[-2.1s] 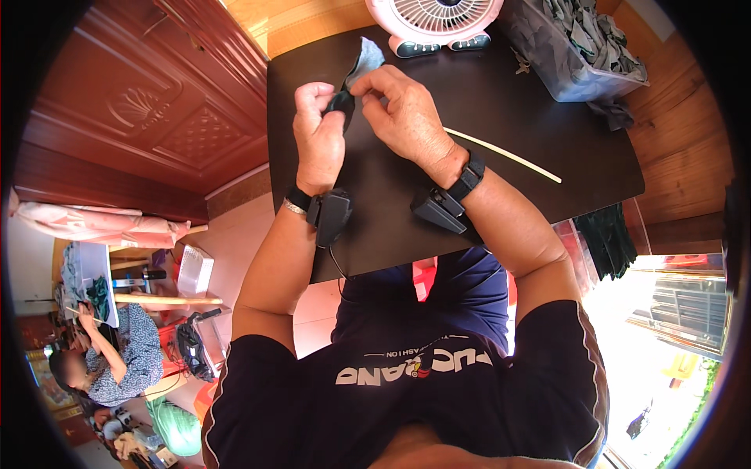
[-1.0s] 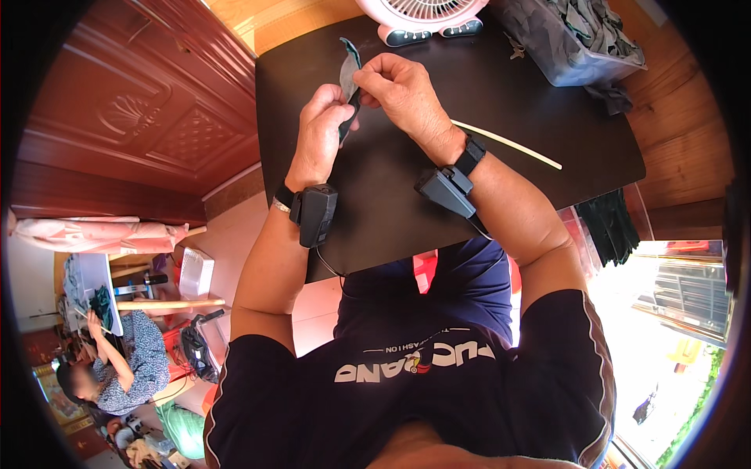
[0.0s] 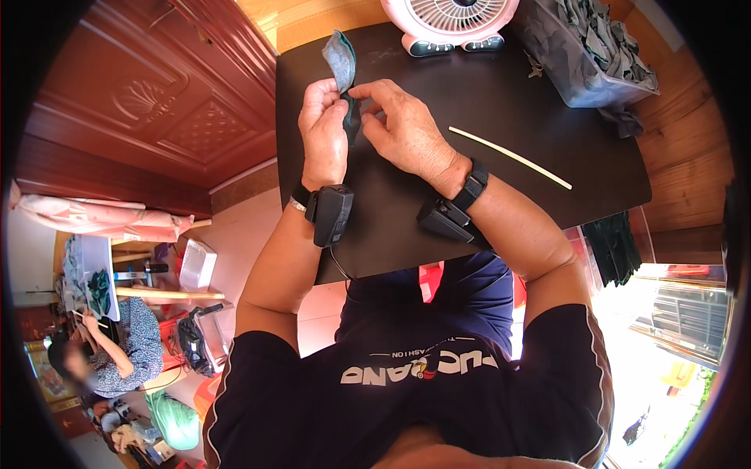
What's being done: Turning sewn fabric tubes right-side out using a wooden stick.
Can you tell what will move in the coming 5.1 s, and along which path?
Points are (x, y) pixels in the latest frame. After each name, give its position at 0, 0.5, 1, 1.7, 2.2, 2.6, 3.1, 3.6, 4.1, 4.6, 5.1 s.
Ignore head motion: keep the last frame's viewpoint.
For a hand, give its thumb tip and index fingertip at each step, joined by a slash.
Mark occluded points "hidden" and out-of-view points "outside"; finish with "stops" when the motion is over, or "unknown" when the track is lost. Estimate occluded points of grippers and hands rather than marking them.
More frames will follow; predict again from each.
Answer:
green velvet fabric tube: (346, 88) (339, 68) (333, 65) (356, 118) (360, 113) (368, 114) (380, 127) (381, 125) (369, 130) (367, 135) (356, 125)
left hand: (342, 101)/(341, 82) (337, 97)/(339, 79) (352, 97)/(354, 82) (351, 97)/(362, 104) (356, 101)/(364, 106) (358, 108)/(376, 99) (370, 116)/(382, 105) (363, 115)/(375, 103) (357, 103)/(374, 94) (358, 107)/(372, 102) (349, 101)/(359, 100)
right hand: (372, 118)/(358, 98) (378, 127)/(353, 90) (357, 128)/(341, 77) (366, 115)/(363, 106) (361, 138)/(363, 123) (365, 124)/(367, 110) (375, 112)/(370, 118) (379, 109)/(380, 114) (376, 119)/(370, 115) (372, 127)/(365, 123) (370, 109)/(366, 103)

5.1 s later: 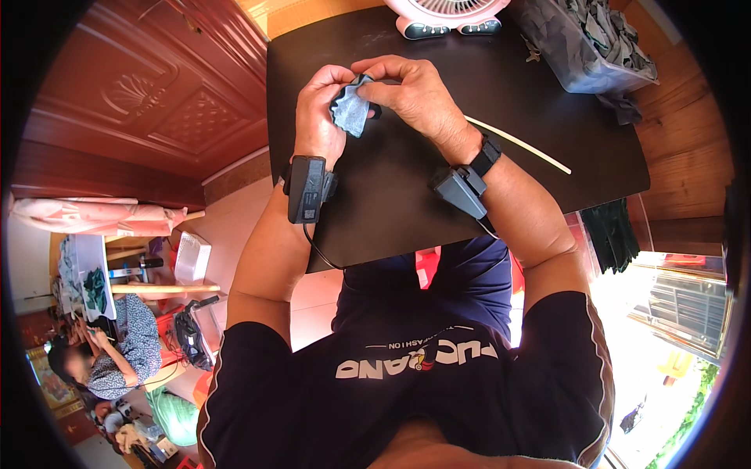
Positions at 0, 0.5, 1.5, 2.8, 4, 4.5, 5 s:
green velvet fabric tube: (351, 107) (374, 91) (378, 85) (375, 84) (368, 89) (359, 95) (372, 79)
left hand: (343, 82)/(354, 82) (358, 87)/(367, 72) (363, 82)/(366, 70) (370, 89)/(368, 74) (366, 86)/(364, 75) (348, 84)/(355, 78) (364, 86)/(364, 77)
right hand: (365, 90)/(360, 85) (379, 79)/(383, 71) (376, 80)/(384, 66) (378, 75)/(387, 69) (376, 76)/(379, 69) (365, 93)/(370, 81) (378, 80)/(386, 68)

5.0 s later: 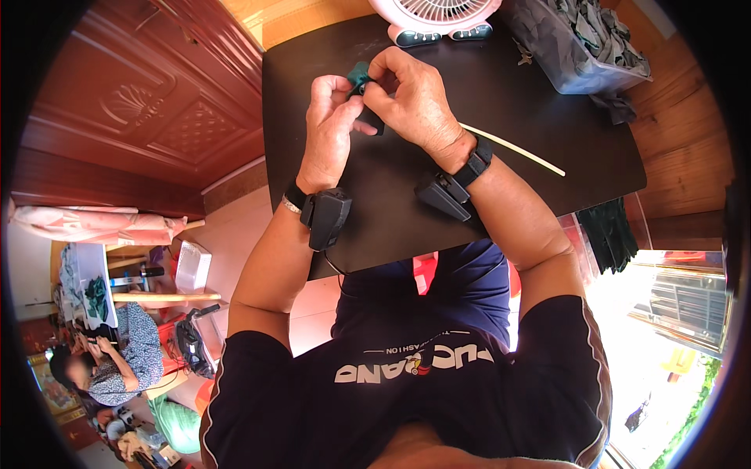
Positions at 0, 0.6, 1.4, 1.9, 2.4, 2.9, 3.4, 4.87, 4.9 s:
green velvet fabric tube: (363, 89) (366, 91) (333, 101) (346, 110) (341, 112) (340, 111) (345, 101) stops
left hand: (355, 96)/(355, 87) (360, 103)/(366, 86) (327, 85)/(336, 87) (340, 94)/(349, 96) (328, 93)/(334, 90) (311, 87)/(318, 84) (340, 92)/(343, 86) (336, 98)/(346, 93) (337, 99)/(347, 93)
right hand: (369, 90)/(376, 78) (370, 91)/(377, 71) (407, 44)/(406, 41) (361, 88)/(362, 93) (371, 72)/(372, 69) (342, 93)/(342, 97) (340, 79)/(344, 83) (362, 99)/(360, 86) (363, 98)/(361, 86)

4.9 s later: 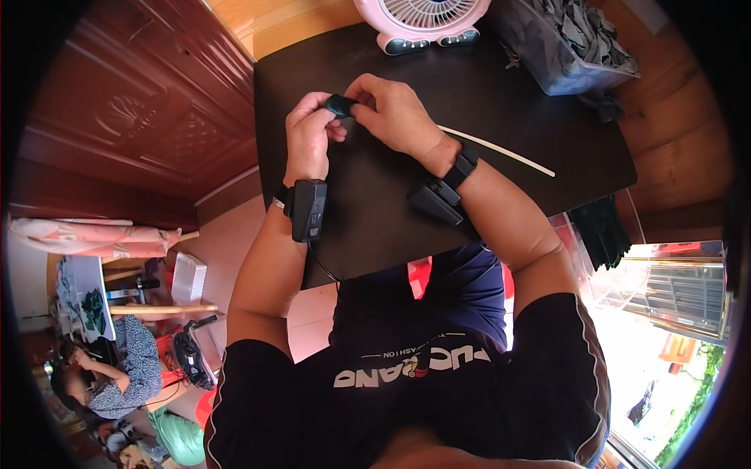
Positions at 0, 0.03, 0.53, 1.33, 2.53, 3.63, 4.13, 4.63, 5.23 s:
green velvet fabric tube: (339, 107) (339, 107) (352, 115) (341, 103) (359, 105) (358, 121) (347, 115) (374, 141) (373, 106)
left hand: (327, 108)/(337, 102) (329, 109)/(338, 103) (335, 116)/(347, 112) (324, 109)/(340, 97) (357, 119)/(366, 103) (337, 119)/(352, 112) (333, 106)/(351, 102) (359, 140)/(372, 144) (372, 128)/(385, 123)
right hand: (353, 108)/(351, 95) (354, 108)/(352, 95) (359, 100)/(360, 93) (354, 109)/(357, 104) (371, 68)/(365, 72) (403, 39)/(397, 40) (334, 129)/(332, 95) (433, 38)/(408, 55) (368, 74)/(364, 59)

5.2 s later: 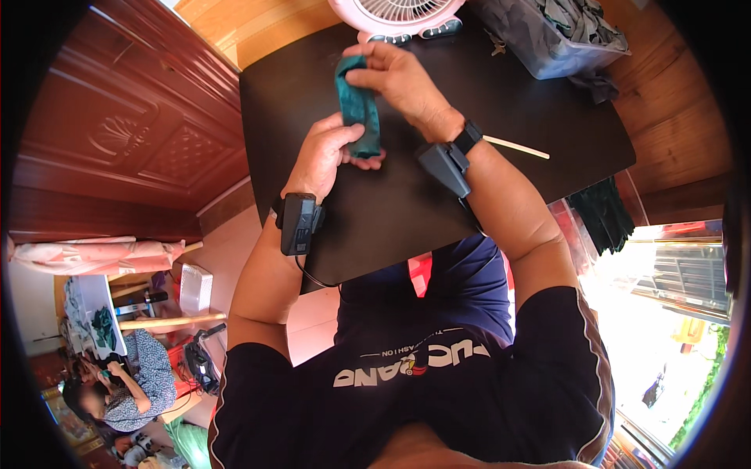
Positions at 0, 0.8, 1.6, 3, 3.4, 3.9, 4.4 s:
green velvet fabric tube: (358, 106) (344, 118) (320, 106) (362, 203) (344, 220) (342, 225) (376, 236)
thin wooden stick: (490, 140) (490, 140) (482, 132) (398, 227) (413, 224) (415, 234) (411, 246)
left hand: (358, 128)/(371, 121) (330, 110)/(351, 96) (301, 102)/(322, 92) (343, 199)/(368, 185) (316, 205)/(349, 188) (313, 210)/(349, 188) (377, 239)/(394, 206)
right hand: (350, 74)/(345, 58) (326, 99)/(322, 81) (473, 133)/(476, 116) (399, 232)/(408, 218) (439, 243)/(440, 232) (445, 249)/(446, 243) (429, 256)/(426, 252)

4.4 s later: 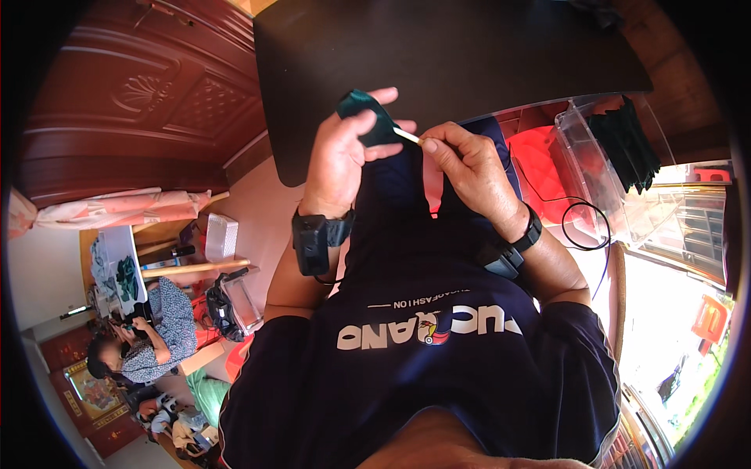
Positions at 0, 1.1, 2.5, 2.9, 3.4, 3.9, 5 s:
green velvet fabric tube: (368, 117) (380, 117) (377, 132) (389, 137) (393, 123) (387, 135) (380, 131)
left hand: (367, 114)/(388, 94) (391, 113)/(402, 90) (346, 114)/(352, 118) (359, 128)/(366, 141) (347, 112)/(361, 84) (355, 116)/(372, 118) (347, 125)/(362, 87)
right hand: (428, 145)/(428, 145) (429, 142)/(424, 141) (433, 150)/(428, 158) (430, 148)/(418, 168) (434, 139)/(422, 159) (433, 148)/(425, 154) (432, 153)/(432, 151)

